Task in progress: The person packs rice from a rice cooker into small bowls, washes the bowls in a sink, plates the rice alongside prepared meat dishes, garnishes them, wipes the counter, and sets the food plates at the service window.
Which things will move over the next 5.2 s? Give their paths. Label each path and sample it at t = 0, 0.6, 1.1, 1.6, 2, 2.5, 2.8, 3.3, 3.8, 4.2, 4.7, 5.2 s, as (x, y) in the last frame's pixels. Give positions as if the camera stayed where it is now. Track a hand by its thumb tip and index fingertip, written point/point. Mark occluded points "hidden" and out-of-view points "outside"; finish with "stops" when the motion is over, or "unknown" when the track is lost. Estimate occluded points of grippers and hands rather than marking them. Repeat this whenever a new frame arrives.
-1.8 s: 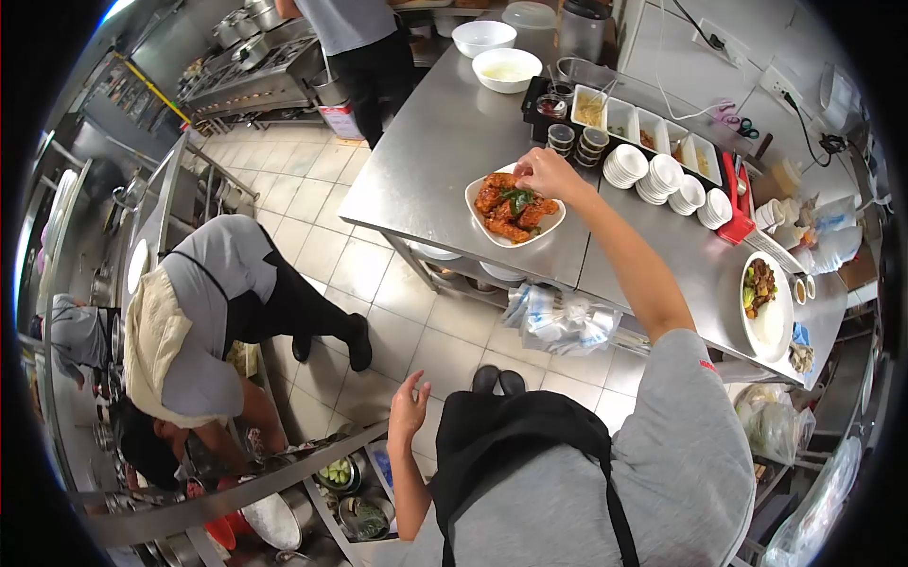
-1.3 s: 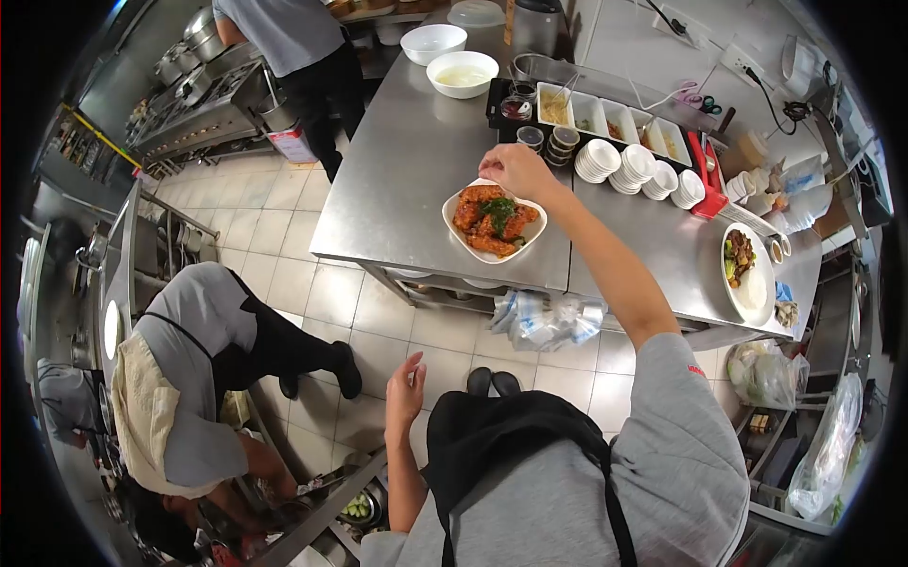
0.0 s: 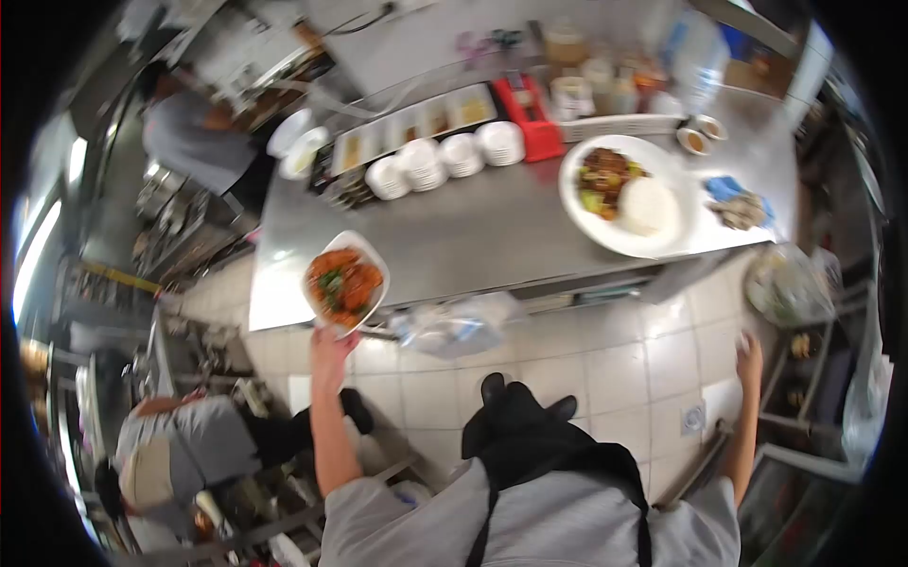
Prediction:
square white bowl of glazed chicken: (345, 283) (684, 201) (768, 176) (803, 184) (798, 171) (782, 152) (763, 112) (727, 73) stops
beige cloth: (739, 211) (756, 200) (787, 168) (778, 149) (776, 204) (793, 197) (783, 165) (777, 172) (776, 170) (766, 179) (763, 189) (759, 186)
left hand: (330, 324)/(334, 318) (628, 223)/(639, 205) (740, 179)/(741, 174) (778, 176)/(777, 175) (778, 176)/(779, 175) (767, 162)/(764, 159) (753, 122)/(751, 123) (724, 83)/(722, 84) (755, 101)/(746, 97) (798, 95)/(798, 88) (752, 33)/(748, 9) (777, 40)/(775, 26)
right hand: (742, 347)/(742, 337) (788, 185)/(783, 187) (789, 171)/(788, 176) (785, 141)/(781, 148) (786, 162)/(779, 159) (807, 173)/(794, 169) (783, 179)/(780, 171) (776, 182)/(775, 172) (778, 184)/(776, 173) (776, 200)/(775, 192) (764, 212)/(767, 206) (762, 211)/(762, 202)

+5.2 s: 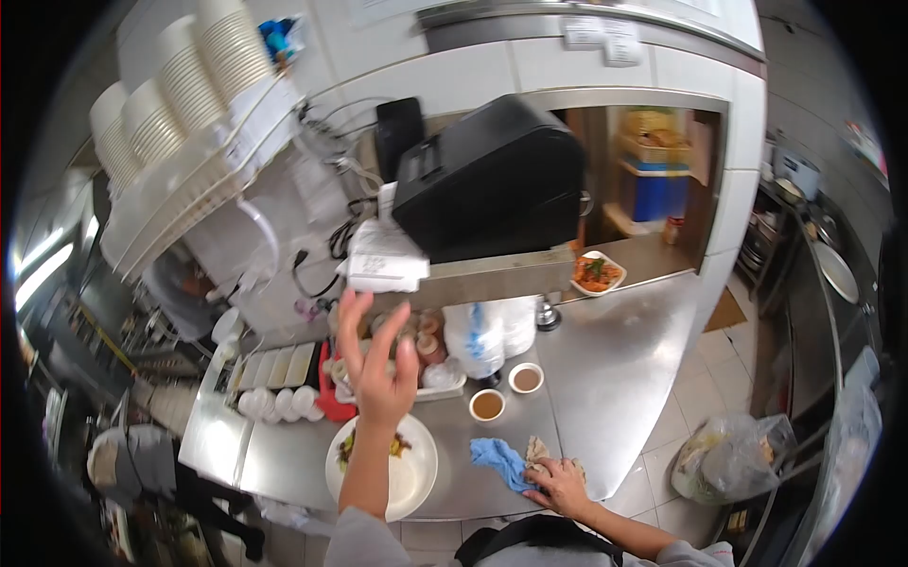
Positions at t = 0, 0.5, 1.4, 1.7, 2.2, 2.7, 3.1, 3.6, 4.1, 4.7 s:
round white plate of rice and meat: (386, 465) (386, 465) (376, 464) (359, 468) (368, 459) stops
beige cloth: (541, 456) (551, 471) (489, 471) (457, 471) (329, 492) (221, 490) (199, 462) (203, 449) (208, 388) (224, 400)
blue cloth: (501, 461) (544, 500) (453, 482) (441, 457) (380, 535) (275, 453) (284, 444) stops
left hand: (403, 340)/(403, 312) (529, 484)/(526, 467) (393, 508)/(384, 498) (356, 514)/(352, 502) (325, 534)/(339, 523) (241, 466)/(232, 460) (197, 461)/(194, 452) (211, 527)/(209, 524) (204, 539)/(205, 536) (211, 548)/(213, 545)
right hand: (532, 488)/(532, 478) (568, 471)/(556, 464) (472, 500)/(454, 485) (432, 481)/(422, 467) (344, 536)/(349, 533) (210, 471)/(206, 461) (184, 425)/(187, 414) (191, 460)/(193, 443) (199, 388)/(203, 376) (217, 394)/(225, 382)

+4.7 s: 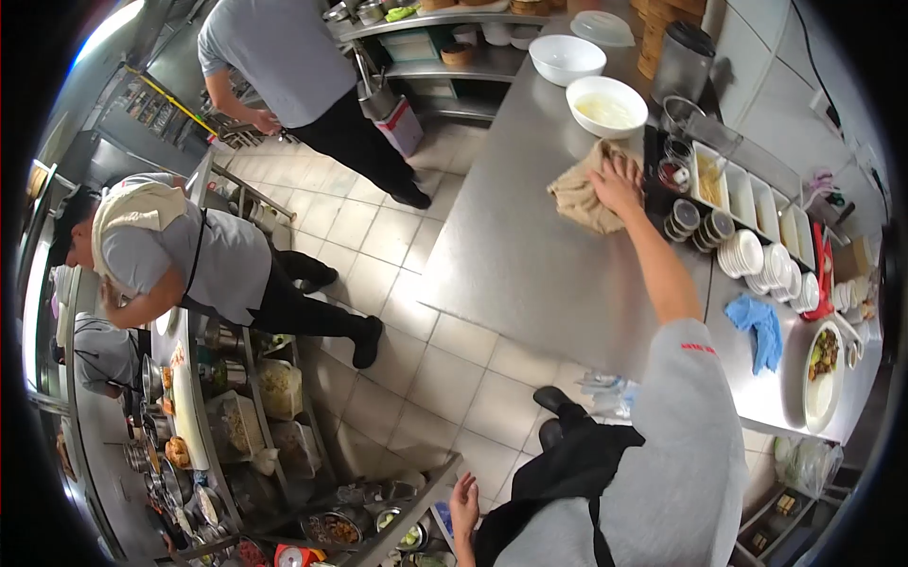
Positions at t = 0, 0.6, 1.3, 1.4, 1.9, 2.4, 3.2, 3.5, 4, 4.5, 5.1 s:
beige cloth: (593, 189) (699, 374) (739, 377) (743, 382) (748, 382) (752, 383) (754, 387) (756, 389) (759, 392) (766, 397) (767, 397)
wooden-handled spoon: hidden hidden hidden hidden hidden hidden hidden hidden (759, 425) (752, 448) (847, 393)
left hand: (474, 485)/(468, 474) (620, 446)/(628, 431) (739, 376)/(736, 354) (745, 377)/(741, 355) unknown
right hand: (588, 173)/(604, 157) (676, 385)/(685, 362) (775, 457)/(773, 454) (781, 452)/(777, 448) (800, 432)/(796, 422) (800, 416)/(800, 403) (775, 432)/(779, 425) (757, 427)/(757, 411) (763, 426)/(761, 423) (754, 457)/(753, 454) (854, 391)/(854, 391)

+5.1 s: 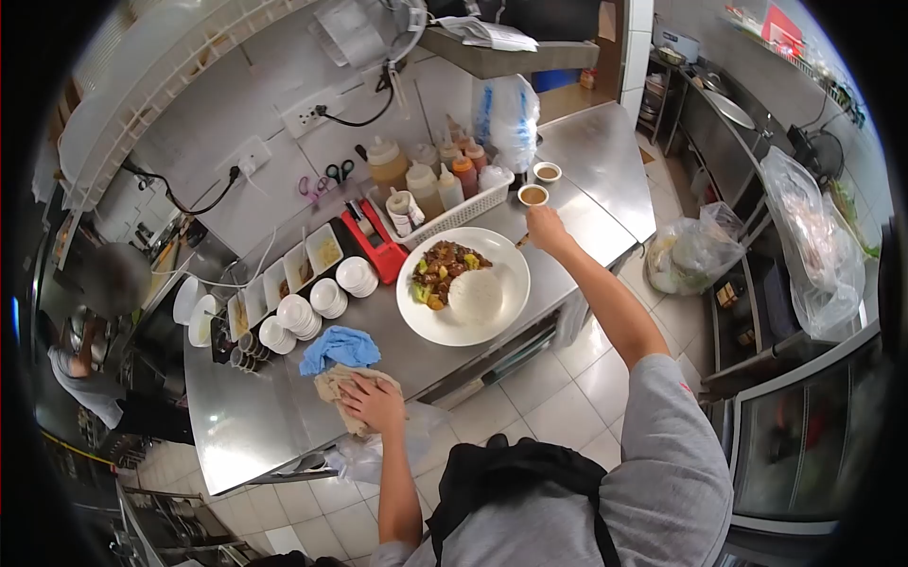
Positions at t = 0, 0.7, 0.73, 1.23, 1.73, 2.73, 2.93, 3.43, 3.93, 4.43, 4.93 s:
beige cloth: (356, 394) (281, 412) (277, 411) (299, 405) (276, 380) (281, 380) (281, 380) (281, 380) (281, 380) (281, 380) hidden
left hand: (378, 383)/(351, 376) (279, 403)/(259, 404) (279, 400)/(260, 400) (325, 404)/(311, 401) (296, 379)/(285, 366) unknown
right hand: (530, 225)/(532, 226) (616, 287)/(624, 281) (619, 291)/(627, 285) (593, 313)/(597, 305) (599, 321)/(603, 314) unknown

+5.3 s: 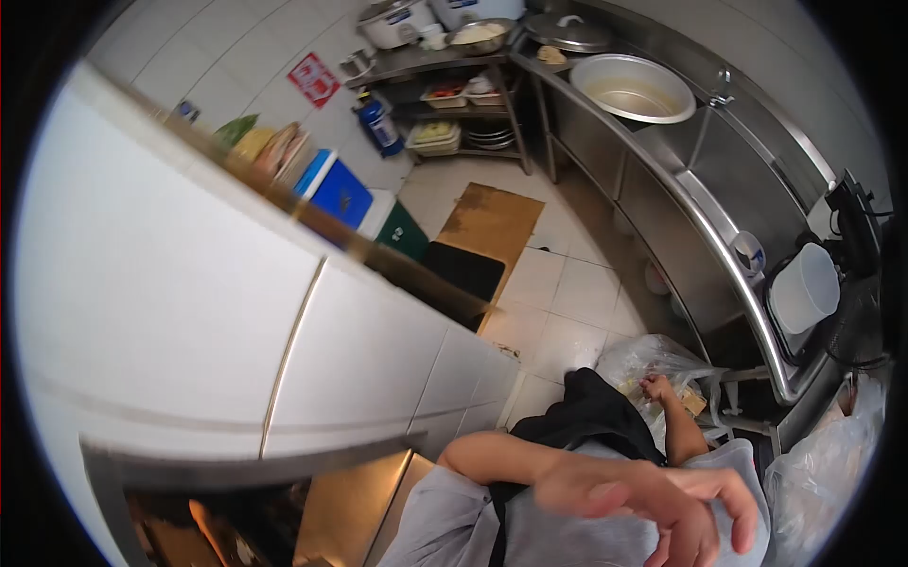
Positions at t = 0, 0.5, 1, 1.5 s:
left hand: (584, 469)/outside (626, 76)/(668, 116) (569, 97)/(571, 101) (498, 38)/(502, 47)
right hand: (639, 379)/(640, 385) (612, 249)/(611, 247) (626, 116)/(623, 121) (603, 82)/(601, 88)

